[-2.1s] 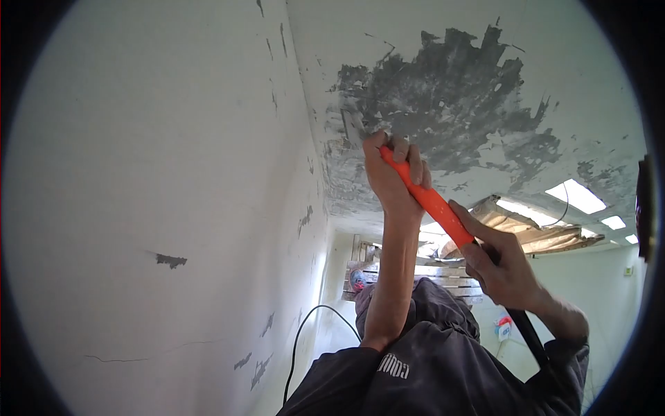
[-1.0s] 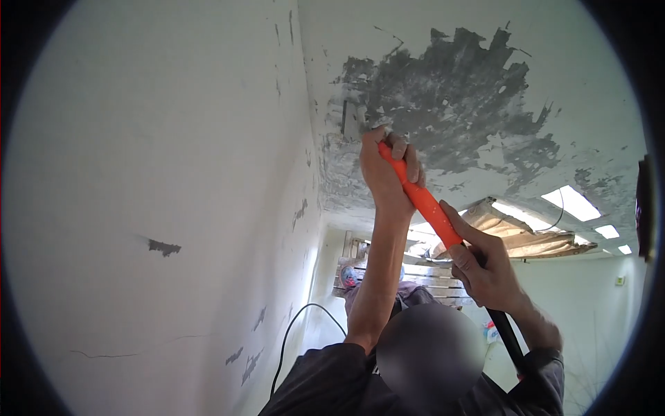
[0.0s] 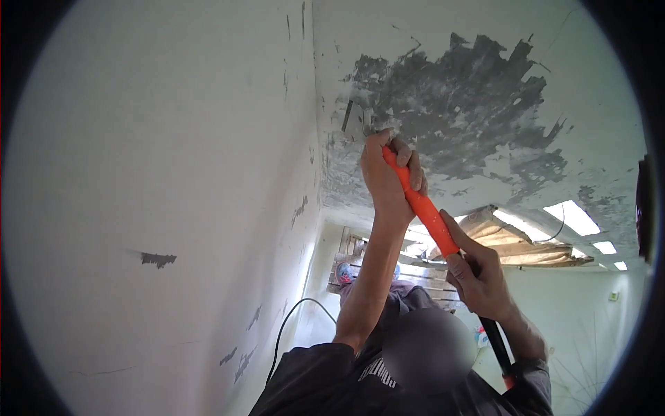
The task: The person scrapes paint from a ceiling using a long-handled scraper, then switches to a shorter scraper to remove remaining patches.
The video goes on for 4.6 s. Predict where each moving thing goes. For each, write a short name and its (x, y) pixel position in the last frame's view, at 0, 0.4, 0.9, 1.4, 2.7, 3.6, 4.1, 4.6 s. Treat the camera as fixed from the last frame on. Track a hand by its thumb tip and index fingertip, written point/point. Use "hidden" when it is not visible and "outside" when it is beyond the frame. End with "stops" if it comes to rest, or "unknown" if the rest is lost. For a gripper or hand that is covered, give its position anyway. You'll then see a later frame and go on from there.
orange and black long-handled scraper: (439, 233) (438, 230) (434, 228) (431, 226) (419, 229) (419, 232) (410, 224) (404, 225)
left hand: (387, 133)/(395, 157) (383, 129)/(392, 151) (378, 125)/(385, 152) (376, 123)/(381, 143) (367, 128)/(372, 148) (371, 133)/(378, 159) (364, 133)/(371, 155) (358, 132)/(364, 155)
right hand: (452, 257)/(446, 219) (450, 256)/(444, 217) (449, 250)/(439, 210) (445, 248)/(432, 210) (422, 243)/(410, 206) (426, 254)/(414, 211) (419, 248)/(405, 207) (413, 259)/(400, 216)

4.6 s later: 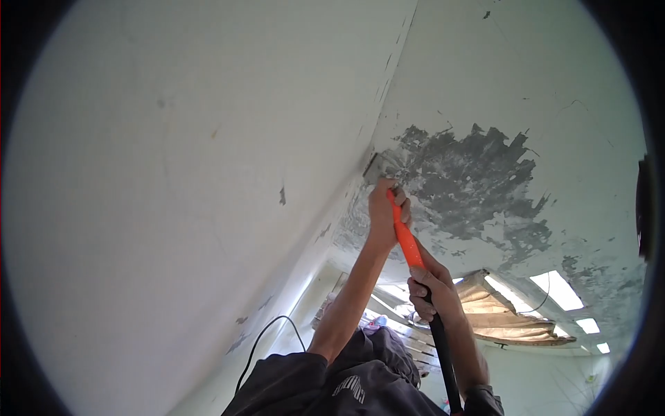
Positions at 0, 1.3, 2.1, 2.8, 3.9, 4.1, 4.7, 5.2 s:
orange and black long-handled scraper: (412, 255) (441, 260) (452, 259) (446, 249) (447, 250) (446, 247) (444, 257) (418, 266)
left hand: (394, 179)/(394, 197) (416, 177)/(419, 198) (425, 171)/(430, 194) (425, 161)/(428, 185) (425, 159)/(428, 186) (422, 154)/(424, 182) (423, 167)/(425, 191) (419, 192)/(417, 204)
right hand: (414, 278)/(410, 248) (445, 277)/(439, 245) (456, 276)/(450, 243) (454, 270)/(445, 235) (453, 269)/(448, 235) (452, 266)/(448, 231) (450, 275)/(445, 240) (419, 336)/(417, 340)

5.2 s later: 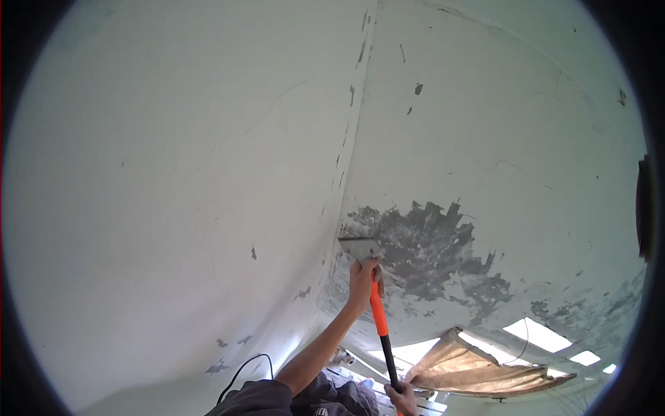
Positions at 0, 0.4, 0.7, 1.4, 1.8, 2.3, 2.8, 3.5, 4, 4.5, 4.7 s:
orange and black long-handled scraper: (380, 322) (358, 315) (350, 324) (349, 322) (346, 317) stops
left hand: (377, 260)/(376, 269) (372, 261)/(370, 272) (372, 269)/(366, 279) (375, 267)/(368, 276) (373, 261)/(365, 270) (379, 265)/(366, 272) (379, 267)/(366, 273) (373, 263)/(359, 268) (373, 266)/(358, 270) (372, 263)/(356, 267) (379, 267)/(364, 272)
right hand: (386, 385)/(385, 390) (352, 360)/(353, 363) (338, 368)/(340, 372) (329, 371)/(332, 378) (327, 366)/(330, 373) (326, 370)/(328, 377) (326, 368)/(328, 375) (323, 366)/(325, 373) (322, 363)/(322, 367) stops

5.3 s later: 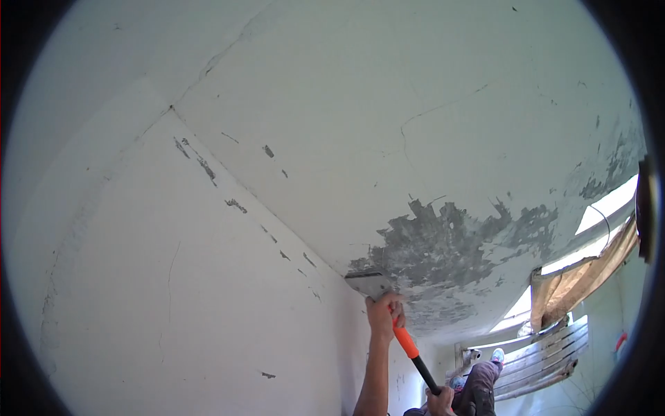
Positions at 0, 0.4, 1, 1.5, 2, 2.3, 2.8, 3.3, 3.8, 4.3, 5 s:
right hand: (429, 388)/(431, 391) (427, 388)/(429, 392) (433, 389)/(436, 394) (428, 392)/(433, 396) (428, 391)/(433, 395) (425, 389)/(428, 395) (424, 385)/(425, 389) (427, 385)/(427, 390) (416, 384)/(419, 389) (403, 380)/(409, 389) (407, 379)/(415, 386)

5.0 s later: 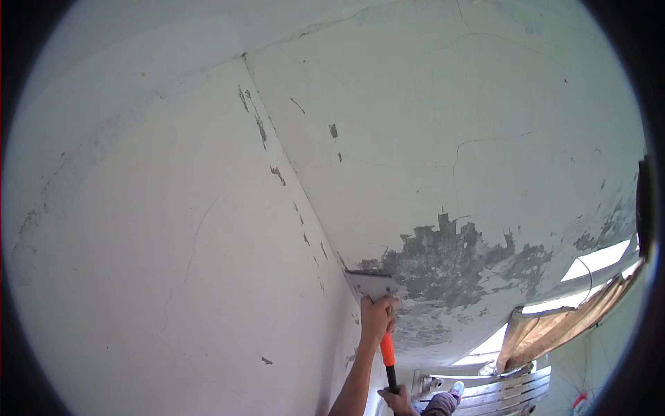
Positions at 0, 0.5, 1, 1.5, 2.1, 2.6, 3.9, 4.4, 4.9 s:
left hand: (397, 299)/(384, 308) (405, 303)/(399, 315) (404, 296)/(397, 305) (398, 291)/(390, 304) (401, 294)/(391, 304) (403, 294)/(393, 307) (403, 292)/(387, 304) stops
right hand: (379, 390)/(386, 398) (387, 397)/(390, 402) (391, 397)/(397, 402) (389, 399)/(398, 403) (389, 401)/(399, 405) (390, 401)/(398, 404) (389, 406)/(399, 414) (387, 403)/(393, 409) (385, 400)/(394, 409)

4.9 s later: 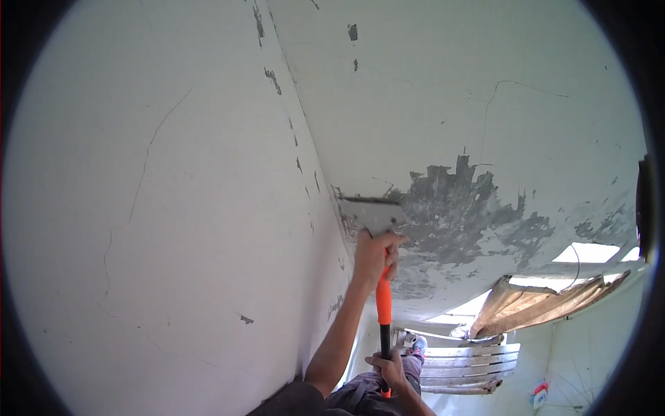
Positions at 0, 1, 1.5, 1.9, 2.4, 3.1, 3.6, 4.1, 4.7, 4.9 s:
orange and black long-handled scraper: (383, 311) (449, 317) (467, 323) (467, 322) (483, 324) (483, 323) (485, 316) (480, 325) (484, 323) (480, 315)
left hand: (402, 237)/(386, 247) (469, 231)/(461, 248) (498, 268)/(487, 272) (507, 286)/(493, 285) (518, 281)/(509, 280) (521, 282)/(516, 281) (528, 270)/(521, 270) (522, 277)/(517, 279) (526, 275)/(521, 274) (528, 261)/(521, 259)
right hand: (369, 357)/(379, 368) (436, 398)/(437, 406) (439, 400)/(435, 405) (441, 392)/(442, 401) (457, 400)/(457, 406) (462, 401)/(461, 404) (465, 400)/(465, 406) (456, 408)/(457, 415) (460, 408)/(463, 414) (461, 406)/(466, 409)

